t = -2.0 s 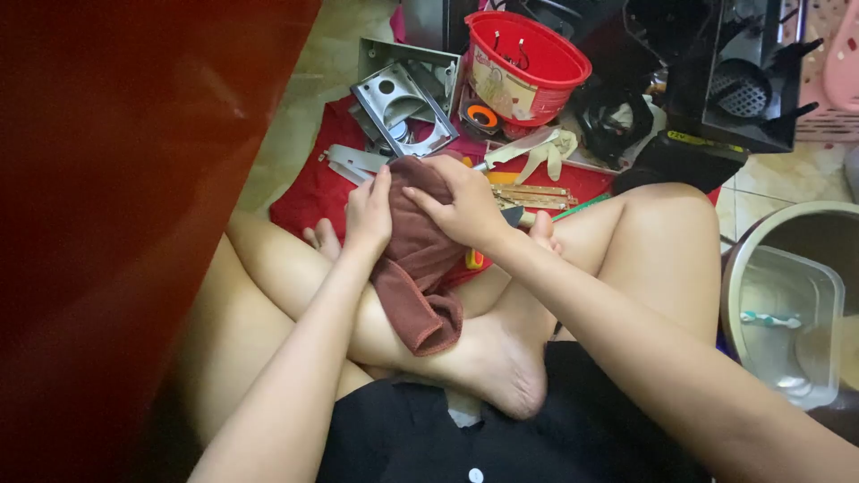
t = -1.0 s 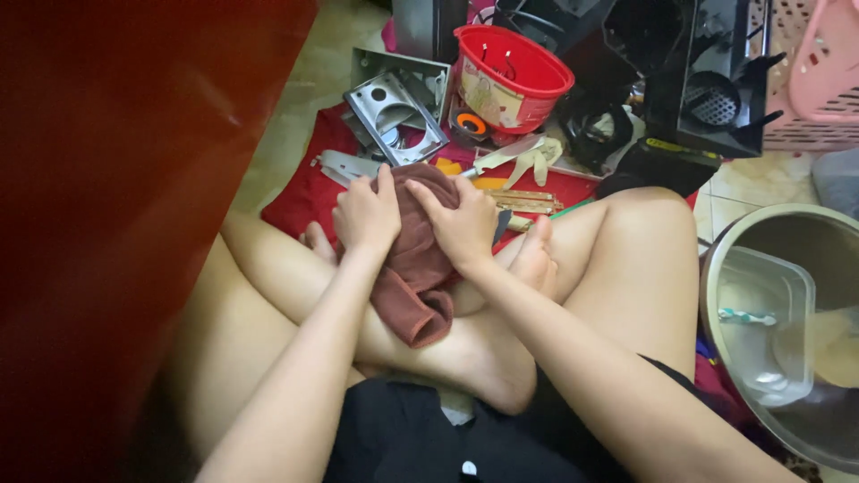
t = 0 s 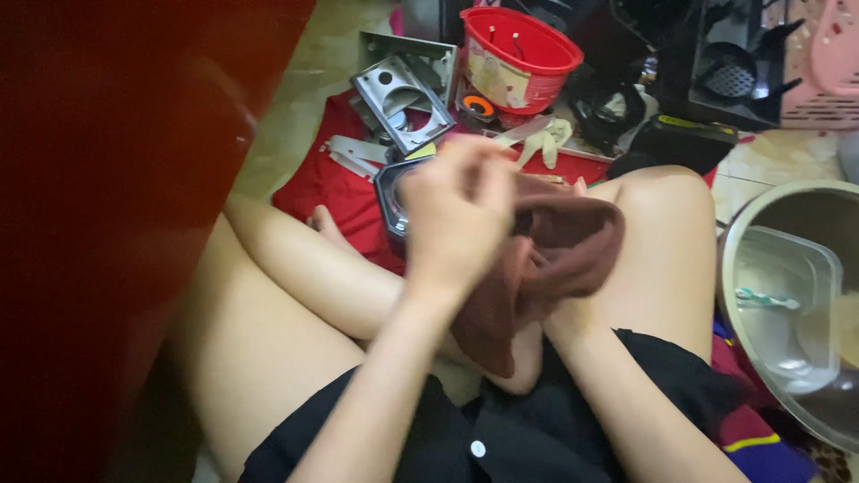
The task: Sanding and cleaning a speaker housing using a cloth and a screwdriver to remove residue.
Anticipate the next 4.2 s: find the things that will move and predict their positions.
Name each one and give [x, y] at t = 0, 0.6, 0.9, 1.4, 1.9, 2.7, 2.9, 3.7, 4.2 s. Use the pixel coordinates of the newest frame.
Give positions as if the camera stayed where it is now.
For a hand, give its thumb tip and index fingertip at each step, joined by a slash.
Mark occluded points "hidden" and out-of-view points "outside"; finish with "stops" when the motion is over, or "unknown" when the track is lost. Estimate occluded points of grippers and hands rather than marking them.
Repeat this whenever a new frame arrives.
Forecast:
brown cloth: [544, 262] [535, 261] [532, 262] [472, 267] [516, 273] [458, 304] [461, 300] [579, 272] [609, 274]
black speaker housing: [395, 199] [421, 196] [421, 193] [425, 183] [440, 226] [440, 170] [446, 169] [409, 191] [428, 210]
left hand: [496, 162]/[510, 160] [441, 209]/[431, 213] [446, 240]/[440, 225] [409, 165]/[419, 194] [419, 164]/[436, 211] [386, 158]/[420, 190] [434, 152]/[436, 193] [407, 161]/[399, 198] [471, 207]/[440, 223]
right hand: [545, 187]/[574, 193] [562, 181]/[570, 170] [569, 170]/[570, 156] [507, 195]/[509, 147] [464, 149]/[447, 159] [506, 172]/[490, 177] [507, 180]/[491, 185] [640, 187]/[623, 207] [696, 233]/[677, 192]

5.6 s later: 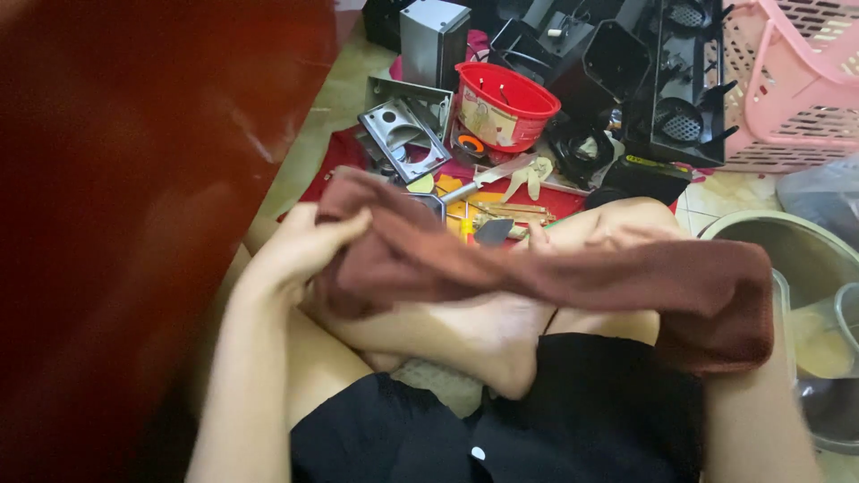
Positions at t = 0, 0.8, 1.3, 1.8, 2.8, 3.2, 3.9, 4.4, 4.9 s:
brown cloth: [530, 272] [505, 331] [505, 331] [494, 324] [504, 325] [527, 314] [552, 301] [478, 240] [440, 237]
left hand: [360, 222]/[369, 220] [460, 277]/[449, 242] [442, 252]/[436, 254] [384, 226]/[371, 213] [397, 291]/[409, 282] [369, 233]/[371, 237] [428, 267]/[422, 266] [467, 251]/[444, 224] [408, 195]/[435, 188]
right hand: [618, 290]/[605, 293] [518, 252]/[516, 249] [567, 192]/[565, 217] [570, 196]/[570, 234] [440, 301]/[441, 295] [416, 333]/[420, 303] [435, 341]/[424, 262] [485, 227]/[462, 218] [466, 284]/[474, 257]

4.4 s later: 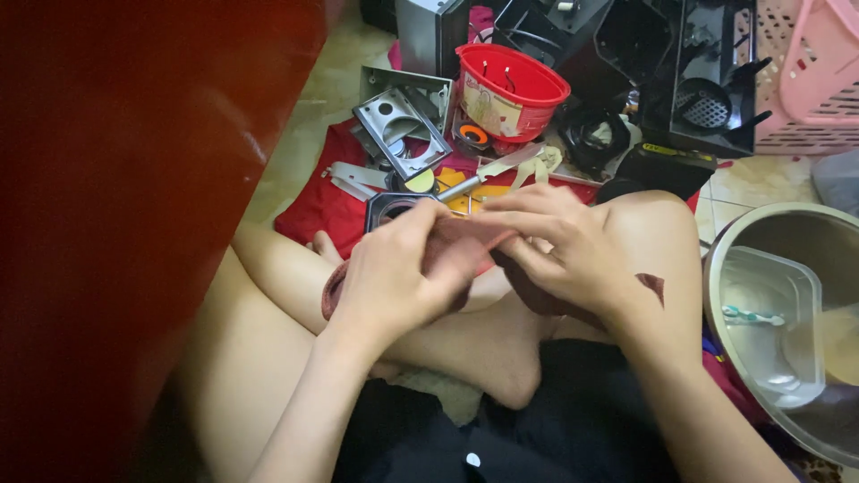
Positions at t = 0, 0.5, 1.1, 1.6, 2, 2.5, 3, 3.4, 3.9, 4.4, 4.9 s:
brown cloth: [490, 248] [449, 242] [495, 345] [507, 343] [515, 349] [493, 364] stops
screwdriver with translucent yellowish handle: [519, 229] [519, 229] [519, 229] [519, 229] [519, 229] [519, 229] [519, 229] [519, 229] [519, 229] [519, 229] [494, 248]
dark gray sandpaper piece: [497, 232] [497, 232] [497, 232] [497, 232] [497, 232] [497, 232] [513, 239] [525, 237] [521, 244] [521, 261] hidden
left hand: [477, 260]/[453, 230] [413, 199]/[443, 191] [404, 288]/[379, 302] [462, 290]/[474, 263] [537, 306]/[517, 275] [521, 289]/[517, 282] [509, 259]/[496, 245] [512, 256]/[497, 240] [514, 262]/[491, 259] [509, 281]/[511, 282] [508, 284]/[505, 271]
right hand: [498, 232]/[472, 223] [478, 289]/[487, 260] [566, 266]/[551, 258] [582, 284]/[605, 214] [521, 260]/[531, 235] [510, 246]/[509, 236] [527, 259]/[516, 255] [548, 248]/[533, 253] [549, 247]/[530, 258] [540, 258]/[525, 263] [510, 271]/[521, 251]

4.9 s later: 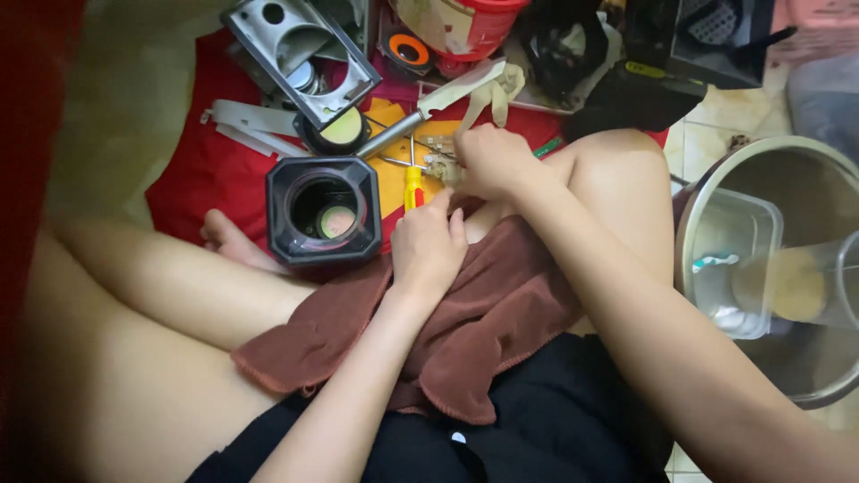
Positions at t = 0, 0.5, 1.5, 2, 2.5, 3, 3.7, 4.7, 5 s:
black speaker housing: [323, 215] [323, 215] [314, 180] stops
screwdriver with translucent yellowish handle: [440, 166] [442, 138] [397, 158] [388, 165] [378, 182] [376, 174] stops
left hand: [457, 213]/[453, 196] [438, 260]/[445, 245] [371, 218]/[299, 122] [365, 216]/[313, 124] [360, 203]/[303, 123] [367, 205]/[305, 125] [373, 202]/[307, 124] stops
right hand: [461, 193]/[473, 168] [467, 153]/[473, 125] [414, 179]/[419, 145] [415, 186]/[408, 142] [388, 213]/[406, 181] [383, 197]/[408, 174] [388, 190]/[408, 174] [404, 173]/[407, 162] [404, 181]/[410, 159]

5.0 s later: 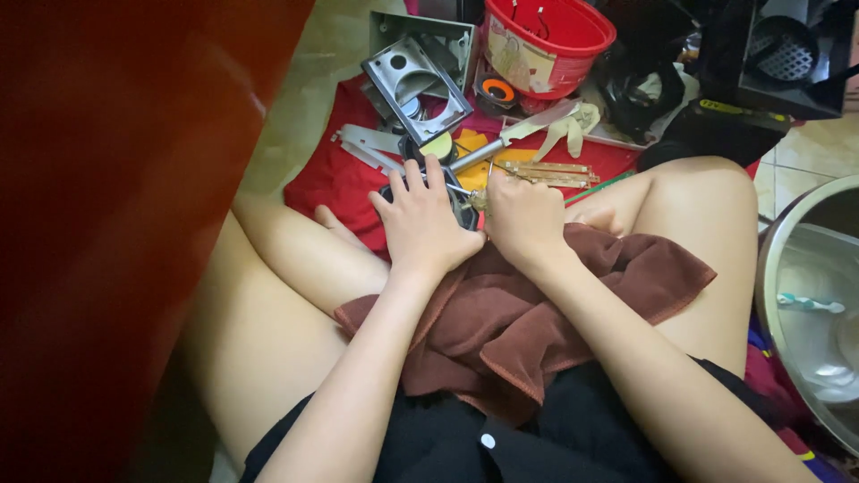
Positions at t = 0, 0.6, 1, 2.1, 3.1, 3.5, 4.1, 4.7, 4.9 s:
screwdriver with translucent yellowish handle: [478, 199] [476, 195] [477, 196] [476, 190] [488, 196] [494, 203] [499, 197] [505, 202] [507, 202]
left hand: [475, 226]/[428, 160] [474, 227]/[428, 157] [475, 227]/[428, 157] [470, 226]/[426, 156] [479, 240]/[426, 153] [466, 240]/[427, 156] [459, 234]/[425, 156] stops
right hand: [497, 212]/[504, 193] [502, 199]/[502, 193] [494, 208]/[498, 191] [488, 205]/[493, 188] [487, 215]/[480, 183] [498, 217]/[489, 191] [498, 217]/[488, 186] [508, 218]/[496, 192] [507, 220]/[498, 193]

